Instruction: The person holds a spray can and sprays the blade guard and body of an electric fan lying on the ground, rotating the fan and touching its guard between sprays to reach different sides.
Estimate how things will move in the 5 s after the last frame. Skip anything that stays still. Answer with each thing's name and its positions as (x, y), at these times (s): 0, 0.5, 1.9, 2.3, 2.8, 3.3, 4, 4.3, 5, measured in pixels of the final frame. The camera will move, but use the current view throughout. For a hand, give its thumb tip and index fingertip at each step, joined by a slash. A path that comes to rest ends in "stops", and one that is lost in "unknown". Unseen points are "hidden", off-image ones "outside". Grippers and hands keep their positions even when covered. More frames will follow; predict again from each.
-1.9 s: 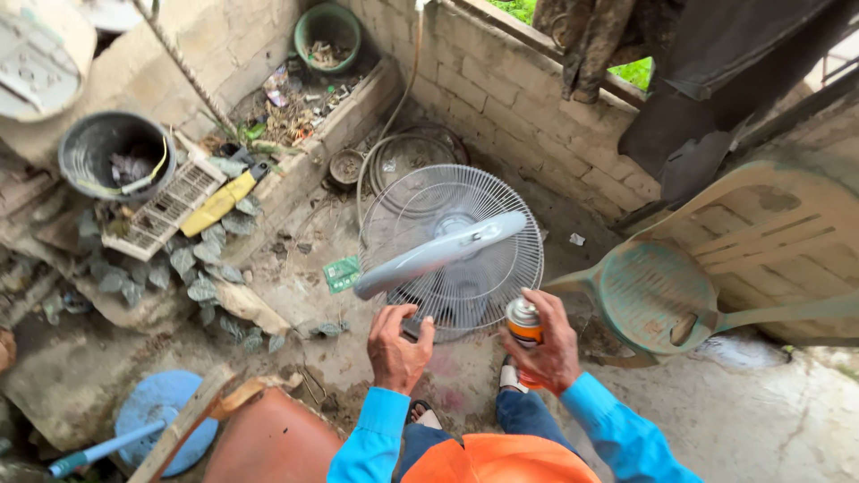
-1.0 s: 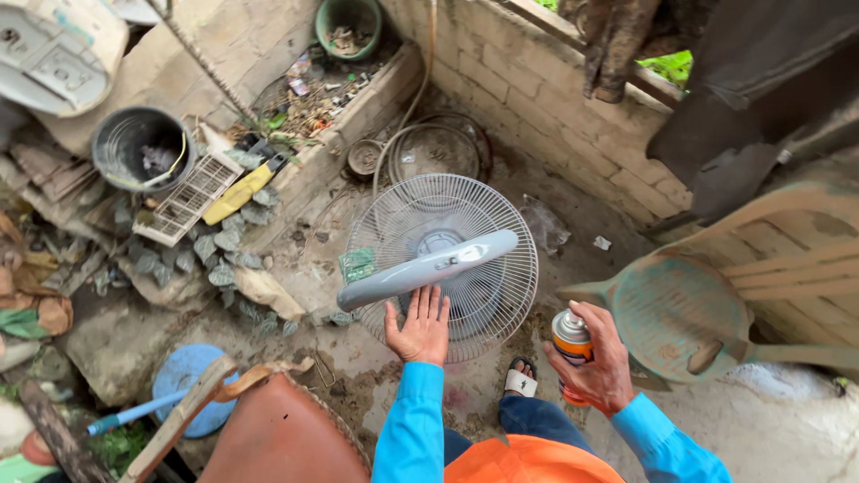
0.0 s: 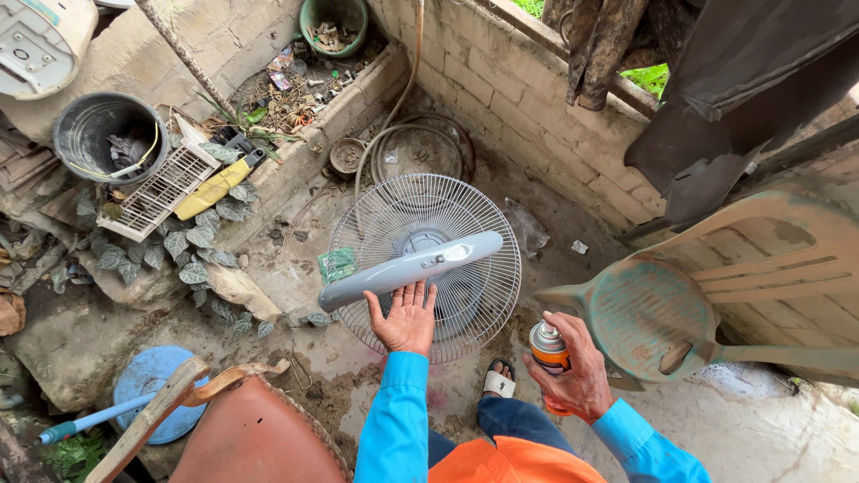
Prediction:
orange and white spray can: (552, 361) (552, 362) (558, 369) (559, 371) (559, 373) (479, 364) (483, 328) (417, 310) (402, 293)
curved grey plastic fan piece: (412, 267) (419, 265) (422, 234) (421, 230) (431, 230) stops
left hand: (359, 287)/(405, 263) (366, 285)/(410, 262) (380, 237)/(408, 225) (372, 227)/(406, 223) (403, 249)/(428, 241) (384, 350)/(389, 344) (345, 356)/(355, 350) (339, 356)/(349, 351) (312, 354)/(325, 349)
right hand: (526, 359)/(547, 314) (529, 361)/(550, 315) (535, 367)/(558, 322) (534, 370)/(559, 326) (536, 361)/(572, 328) (476, 339)/(532, 328) (505, 304)/(550, 319) (422, 280)/(470, 273) (407, 263)/(453, 256)

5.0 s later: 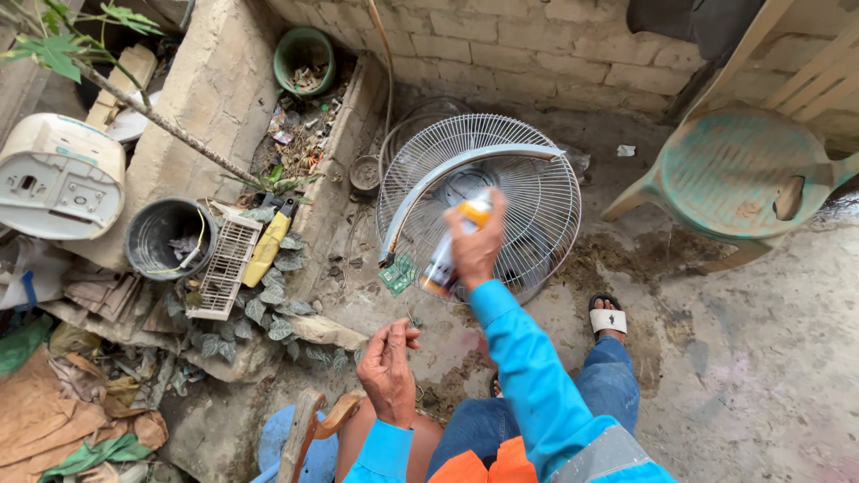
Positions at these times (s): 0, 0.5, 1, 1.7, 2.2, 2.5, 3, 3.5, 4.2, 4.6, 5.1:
orange and white spray can: (456, 243) (464, 253) (445, 290) (488, 267) (426, 302) (475, 252) (451, 295) (552, 227) (519, 226) (532, 234) (500, 244)
left hand: (397, 330)/(407, 324) (389, 334)/(399, 327) (390, 332)/(399, 324) (390, 330)/(400, 323) (389, 321)/(398, 313) (389, 317)/(398, 310) (393, 310)/(403, 305) (397, 309)/(405, 302) (399, 307)/(407, 301) stops
right hand: (448, 211)/(489, 184) (455, 222)/(494, 196) (430, 266)/(458, 230) (484, 239)/(530, 211) (407, 275)/(437, 237) (473, 220)/(518, 197) (436, 272)/(469, 237) (569, 190)/(615, 193) (530, 192)/(574, 185) (549, 201)/(597, 198) (505, 212)/(552, 197)

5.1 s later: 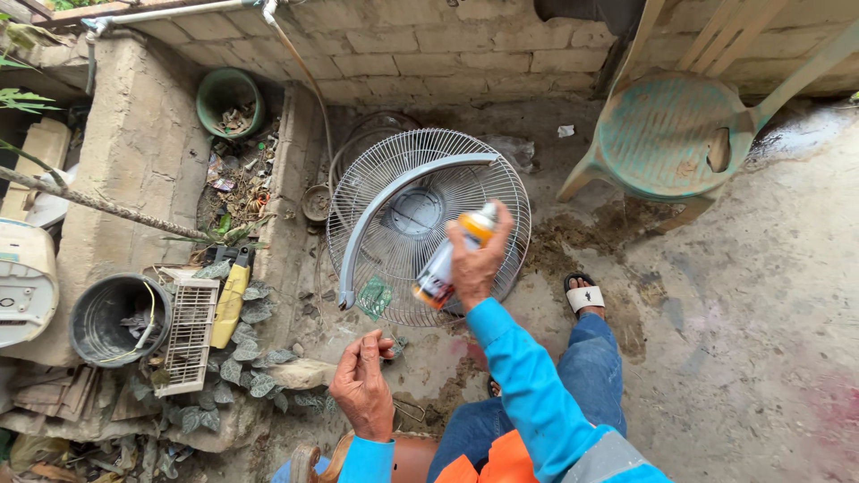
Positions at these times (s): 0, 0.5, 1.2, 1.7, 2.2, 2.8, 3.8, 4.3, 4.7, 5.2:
orange and white spray can: (454, 258) (466, 232) (441, 246) (445, 242) (433, 274) (425, 277) (414, 321) (549, 334) (610, 288) (606, 224)
left hand: (368, 341)/(377, 332) (367, 342)/(375, 334) (368, 347)/(378, 337) (367, 351)/(376, 343) (367, 352)/(376, 343) (367, 357)/(375, 346) (371, 354)/(379, 345) (431, 339)/(437, 333) (578, 304)/(550, 292) (603, 303)/(572, 294)
right hand: (451, 225)/(494, 201) (467, 196)/(510, 181) (439, 210)/(479, 188) (445, 209)/(484, 188) (423, 245)/(458, 213) (412, 250)/(445, 215) (392, 302)/(413, 255) (524, 338)/(519, 284) (586, 298)/(566, 247) (597, 237)/(567, 222)

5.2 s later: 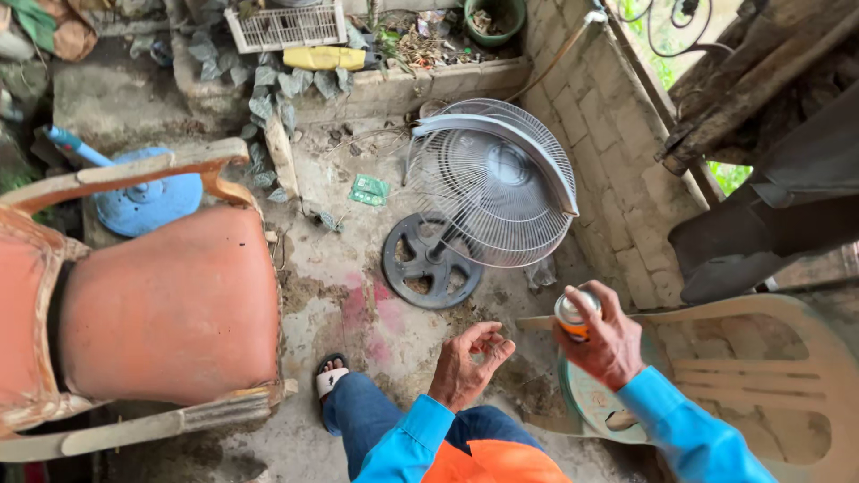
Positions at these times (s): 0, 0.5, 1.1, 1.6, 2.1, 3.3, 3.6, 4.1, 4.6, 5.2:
orange and white spray can: (576, 322) (547, 202) (525, 174) (539, 201) (559, 204) (588, 278) (576, 268) (599, 292) (615, 292) (596, 286)
left hand: (511, 346)/(498, 327) (444, 357)/(438, 337) (419, 333)/(415, 316) (410, 313)/(408, 298) (401, 316)/(399, 299) (409, 308)/(412, 293) (421, 313)/(423, 298) (429, 316)/(429, 300) (443, 324)/(441, 308) (481, 322)/(474, 304)
right hand: (557, 325)/(569, 289) (513, 211)/(484, 190) (493, 167)/(468, 144) (506, 202)/(487, 164) (527, 190)/(513, 155) (552, 265)/(553, 227) (540, 256)/(532, 219) (563, 280)/(551, 241) (574, 284)/(570, 245) (574, 271)/(617, 247)

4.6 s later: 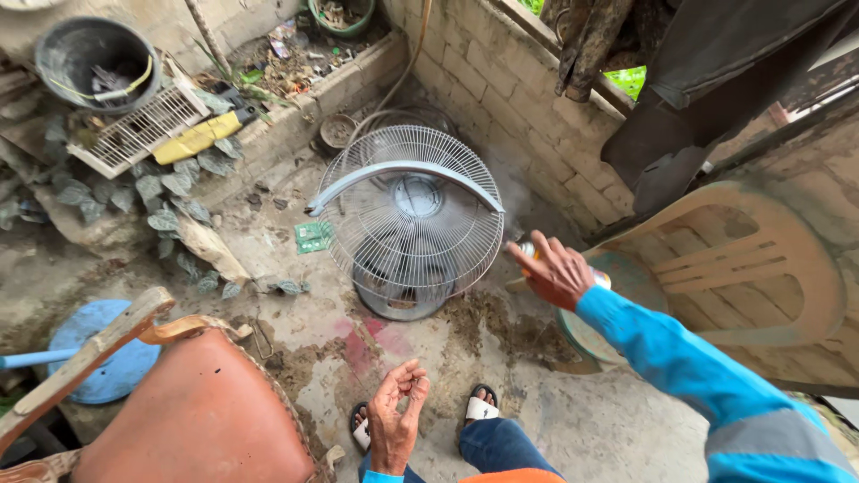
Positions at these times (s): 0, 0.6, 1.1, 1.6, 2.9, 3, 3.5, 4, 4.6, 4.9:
orange and white spray can: (564, 267) (543, 276) (536, 273) (537, 273) (535, 264) (540, 269) (583, 291) (482, 337) (364, 258) (339, 265)
left hand: (424, 381)/(415, 361) (455, 363)/(443, 345) (456, 358)/(443, 342) (482, 326)/(470, 313) (505, 306)/(488, 295) (507, 308)/(490, 294) (498, 308)/(479, 295) (413, 363)/(402, 345) (324, 352)/(318, 341) (319, 337)/(315, 324)
right hand: (525, 272)/(504, 241) (518, 269)/(545, 232) (513, 262)/(535, 224) (513, 261)/(529, 224) (512, 264)/(520, 223) (518, 273)/(523, 232) (558, 289)/(569, 248) (458, 324)/(485, 279) (345, 242)/(374, 203) (322, 250)/(345, 214)

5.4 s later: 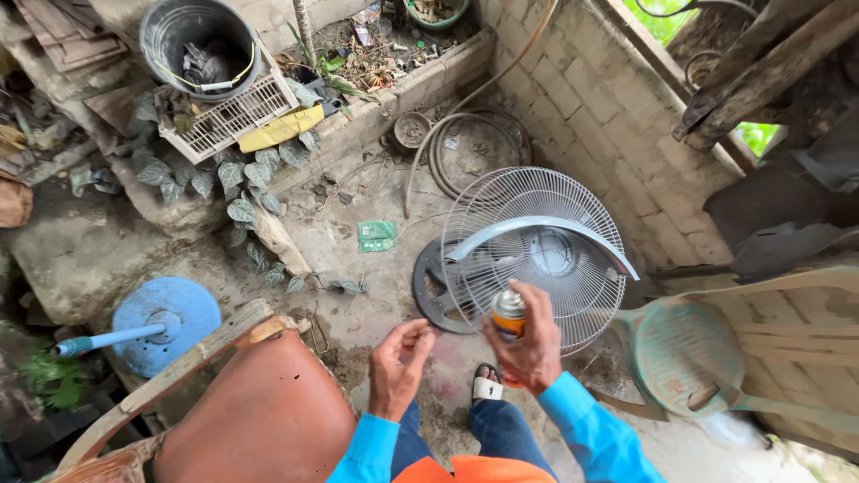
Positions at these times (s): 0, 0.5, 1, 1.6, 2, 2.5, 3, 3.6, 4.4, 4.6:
orange and white spray can: (510, 330) (439, 339) (439, 333) (452, 350) (516, 341) (619, 428) (655, 459) outside outside outside
electric fan with wire guard: (534, 260) (534, 260) (534, 260) (534, 260) (534, 260) (534, 260) (534, 260) (513, 268) stops
left hand: (429, 337)/(426, 324) (406, 329)/(406, 316) (394, 326)/(394, 311) (418, 319)/(420, 302) (470, 332)/(469, 314) (559, 372)/(553, 355) (568, 331)/(560, 322) (579, 204)/(551, 185) (569, 218)/(552, 210) (576, 217)/(558, 206)
right hand: (487, 322)/(515, 283) (430, 341)/(438, 298) (425, 337)/(435, 293) (434, 351)/(454, 309) (498, 342)/(522, 308) (592, 411)/(634, 382) (632, 432)/(685, 419) (615, 459)/(674, 460) (613, 463)/(667, 462) (611, 462)/(665, 460)

